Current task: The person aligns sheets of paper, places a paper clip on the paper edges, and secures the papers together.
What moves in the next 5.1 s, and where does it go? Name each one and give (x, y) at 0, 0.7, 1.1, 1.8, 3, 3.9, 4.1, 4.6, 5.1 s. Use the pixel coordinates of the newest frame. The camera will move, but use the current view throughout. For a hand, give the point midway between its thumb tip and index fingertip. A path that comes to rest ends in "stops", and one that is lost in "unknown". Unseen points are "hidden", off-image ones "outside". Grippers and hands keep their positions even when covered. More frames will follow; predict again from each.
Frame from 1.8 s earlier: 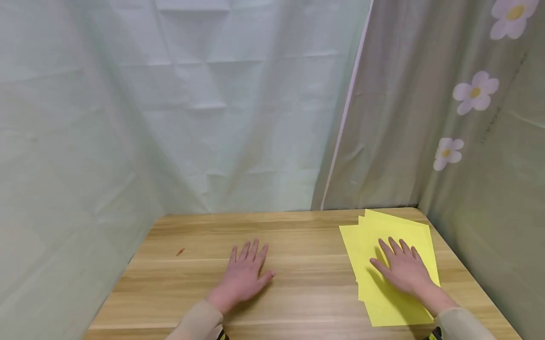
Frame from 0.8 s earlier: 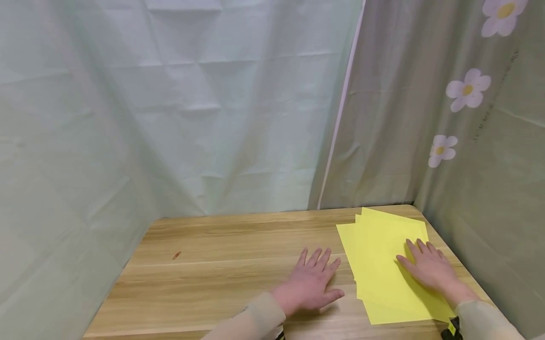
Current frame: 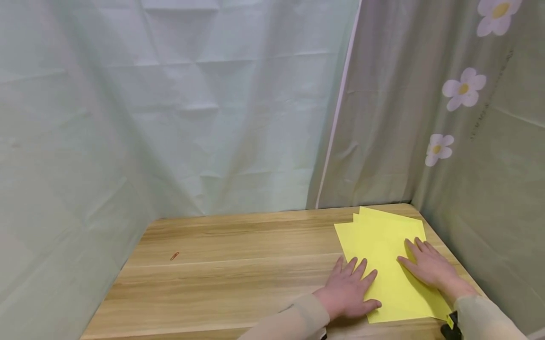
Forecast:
stack of yellow paper sheets: (387, 262) (385, 262) (380, 262) (370, 263) (339, 265) (338, 265) (332, 266) (316, 267) (302, 268)
right hand: (395, 251) (393, 253) (388, 254) (378, 255) (348, 259) (352, 268) (347, 268) (330, 267) (315, 266)

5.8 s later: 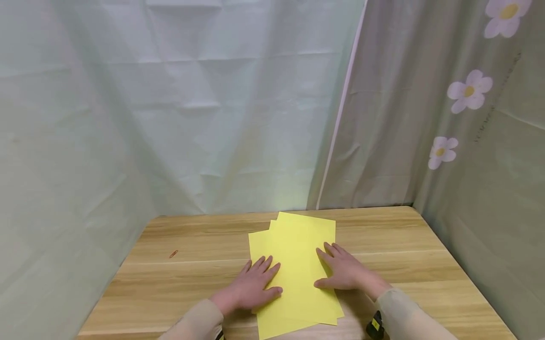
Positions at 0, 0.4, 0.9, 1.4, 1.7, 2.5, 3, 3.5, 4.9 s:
left hand: (271, 276) (245, 246) (232, 251) (235, 249) (241, 247) (248, 246) (240, 256) (246, 262) (261, 269)
right hand: (307, 266) (326, 241) (340, 245) (338, 244) (336, 244) (332, 244) (340, 253) (337, 259) (322, 263)

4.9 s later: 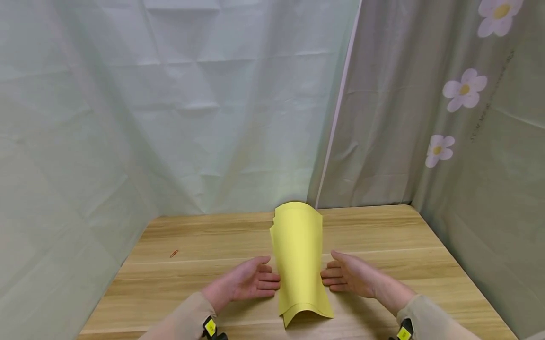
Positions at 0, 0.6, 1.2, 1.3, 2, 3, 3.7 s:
left hand: (261, 268) (271, 271) (270, 271) (270, 272) (265, 275) (262, 280) (262, 267)
right hand: (322, 261) (314, 262) (314, 260) (314, 261) (312, 265) (315, 272) (317, 256)

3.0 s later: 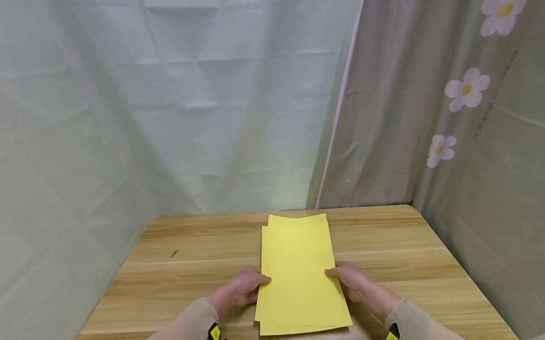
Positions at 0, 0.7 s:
stack of yellow paper sheets: (298, 269) (299, 255)
left hand: (262, 281) (262, 268)
right hand: (315, 273) (318, 256)

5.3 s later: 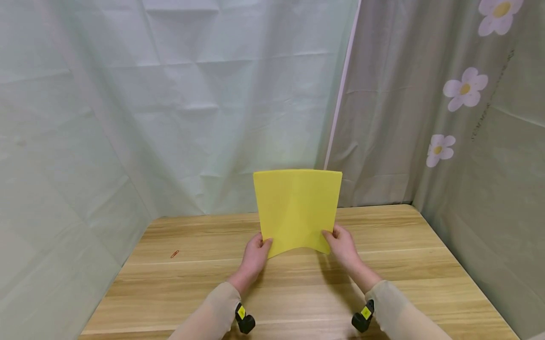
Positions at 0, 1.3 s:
left hand: (263, 238) (258, 207)

